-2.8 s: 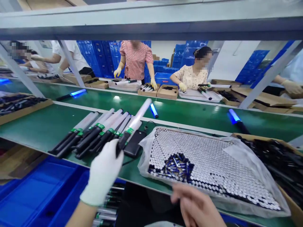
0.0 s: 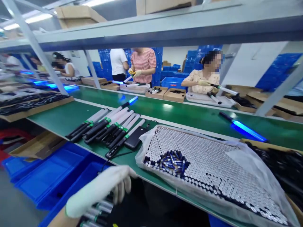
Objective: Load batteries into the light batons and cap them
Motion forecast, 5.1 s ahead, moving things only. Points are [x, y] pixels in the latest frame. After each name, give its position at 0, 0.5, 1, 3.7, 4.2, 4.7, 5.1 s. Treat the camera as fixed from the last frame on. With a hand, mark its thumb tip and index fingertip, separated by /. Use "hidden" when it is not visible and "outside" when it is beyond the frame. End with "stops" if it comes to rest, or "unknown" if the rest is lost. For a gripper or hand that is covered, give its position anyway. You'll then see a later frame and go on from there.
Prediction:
light baton with black handle: [126, 137] [128, 134] [144, 136] [164, 133] [163, 131] [165, 129] [166, 128]
left hand: [130, 165]/[136, 175] [120, 149]/[116, 147] [137, 164]/[138, 165] [160, 149]/[159, 138] [162, 153]/[164, 140] unknown

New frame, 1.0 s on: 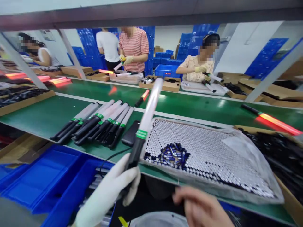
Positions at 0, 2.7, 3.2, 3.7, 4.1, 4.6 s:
light baton with black handle: [142, 134] [162, 128] [161, 125] [162, 124] [163, 123] [165, 127]
blue battery: hidden hidden hidden [167, 148] [167, 149] [160, 144]
left hand: [136, 166]/[137, 166] [160, 146]/[156, 134] [161, 149]/[162, 135] unknown

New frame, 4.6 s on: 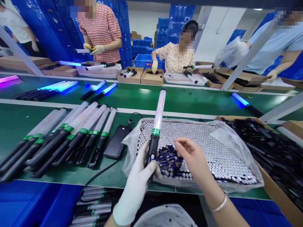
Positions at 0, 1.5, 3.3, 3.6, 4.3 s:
light baton with black handle: [156, 133] [159, 140] hidden hidden [168, 127]
blue battery: [152, 158] [154, 166] hidden hidden hidden
left hand: [157, 159]/[149, 141] [155, 173]/[151, 143] unknown
right hand: [171, 146]/[169, 145] [173, 167]/[169, 165] [262, 142]/[254, 138] [261, 133]/[258, 127] [178, 160]/[174, 156]

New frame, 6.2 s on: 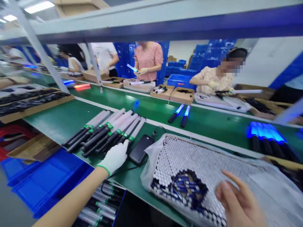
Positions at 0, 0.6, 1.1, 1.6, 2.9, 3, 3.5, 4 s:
light baton with black handle: [132, 138] [158, 139] [167, 142] [170, 143] [177, 148] [178, 149] [177, 148] [180, 151]
left hand: [123, 154]/[126, 142] [154, 158]/[155, 152] [161, 154]/[168, 156] [166, 159]/[167, 149] unknown
right hand: [223, 183]/[218, 173] [196, 181]/[194, 183] [193, 178]/[191, 182] [171, 183]/[166, 178] [178, 168]/[178, 165] [187, 166]/[185, 164] [194, 189]/[191, 189] [191, 184]/[188, 182]

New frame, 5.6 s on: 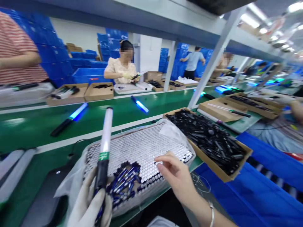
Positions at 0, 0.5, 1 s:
light baton with black handle: [104, 159] [113, 154] [121, 150]
right hand: [159, 162]/[154, 159] [190, 123]/[187, 120] [165, 144]/[160, 131]

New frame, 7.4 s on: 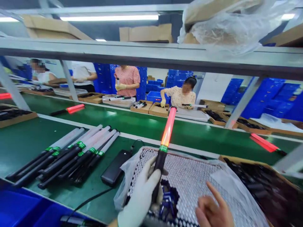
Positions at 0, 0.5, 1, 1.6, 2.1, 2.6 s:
light baton with black handle: [163, 150] [150, 140] [139, 130] [139, 130] hidden hidden
light baton with black handle: [100, 154] [100, 154] [103, 155] [139, 158] [152, 155] [153, 159]
blue battery: hidden hidden hidden [156, 190] [148, 192] hidden

